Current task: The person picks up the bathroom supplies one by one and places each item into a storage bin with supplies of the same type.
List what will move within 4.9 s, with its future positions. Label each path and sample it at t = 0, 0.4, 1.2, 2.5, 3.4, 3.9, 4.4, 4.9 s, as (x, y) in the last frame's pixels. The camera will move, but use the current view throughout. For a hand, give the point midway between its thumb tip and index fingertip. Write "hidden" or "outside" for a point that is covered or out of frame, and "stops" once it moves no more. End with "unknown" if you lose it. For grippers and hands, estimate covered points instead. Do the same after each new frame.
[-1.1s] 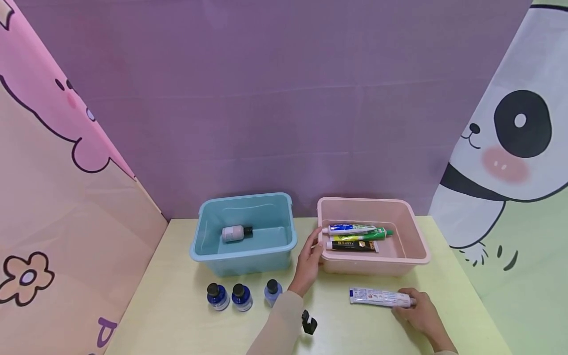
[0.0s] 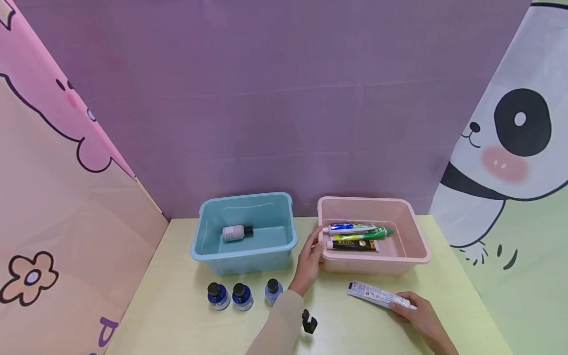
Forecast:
white toothpaste tube with blue print: (380, 296) (381, 294) (386, 291) (390, 276) (391, 265) (391, 257) (390, 248) (388, 240)
right hand: (380, 297) (381, 293) (385, 283) (395, 266) (398, 253) (398, 246) (398, 237) (396, 229)

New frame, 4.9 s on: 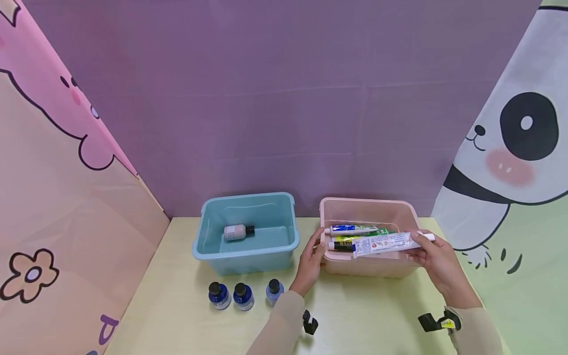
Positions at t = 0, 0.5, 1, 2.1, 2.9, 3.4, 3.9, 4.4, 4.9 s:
white toothpaste tube with blue print: (391, 243) (390, 235) (387, 224) (383, 214) (379, 212) stops
right hand: (399, 231) (397, 224) (395, 214) (388, 202) (380, 201) stops

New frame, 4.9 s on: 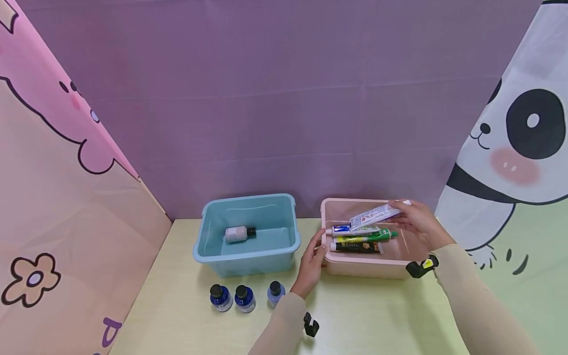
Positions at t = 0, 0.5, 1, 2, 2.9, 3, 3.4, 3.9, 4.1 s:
white toothpaste tube with blue print: (378, 214) (376, 216) (371, 221) (361, 224) (366, 232) (366, 233) (369, 236) (375, 262) (375, 262)
right hand: (378, 202) (376, 204) (369, 210) (362, 216) (366, 223) (367, 223) (373, 225) stops

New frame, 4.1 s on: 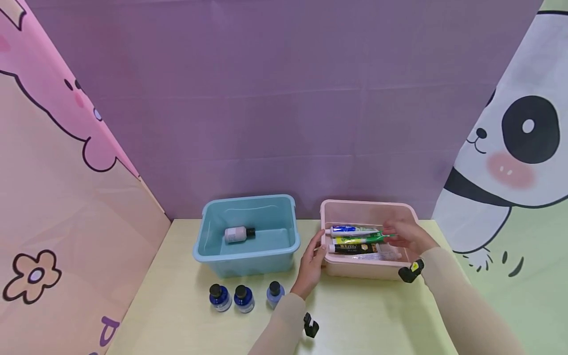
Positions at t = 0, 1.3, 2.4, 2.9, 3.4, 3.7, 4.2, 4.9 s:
left hand: (315, 234) (315, 234) (313, 263) (294, 273) (262, 270) (243, 269) (215, 270) (201, 273)
right hand: (374, 223) (365, 241) (347, 262) (332, 258) (318, 246) (307, 238) (298, 232) (286, 229)

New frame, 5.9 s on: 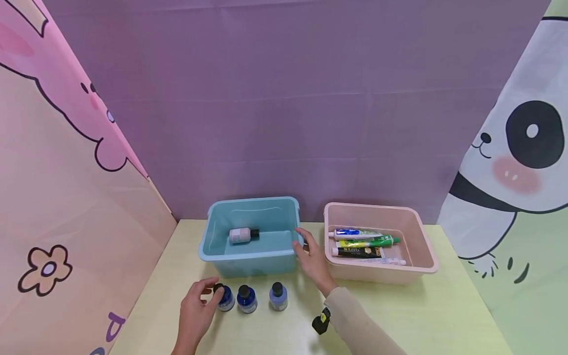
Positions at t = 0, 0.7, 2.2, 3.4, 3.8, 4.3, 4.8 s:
dark blue bottle with black cap: (224, 297) (223, 297) (221, 295) (221, 283) (223, 280) (226, 271) (225, 262)
left hand: (215, 279) (216, 282) (213, 281) (211, 270) (211, 266) (214, 258) (214, 249)

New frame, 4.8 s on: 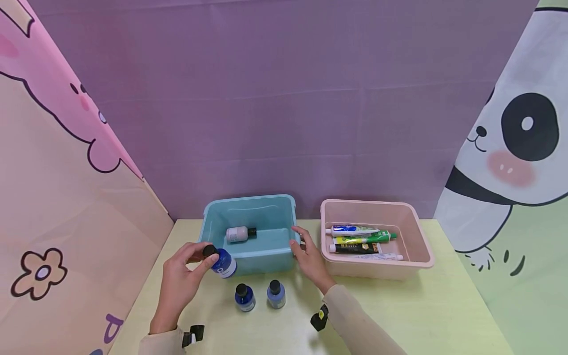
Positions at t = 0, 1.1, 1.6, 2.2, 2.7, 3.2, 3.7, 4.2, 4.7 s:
dark blue bottle with black cap: (220, 261) (223, 243) (225, 235) (228, 227) (232, 223) (235, 221) (240, 222) (241, 226) (240, 228)
left hand: (209, 249) (210, 230) (212, 222) (214, 214) (221, 208) (226, 205) (232, 207) (235, 212) (234, 216)

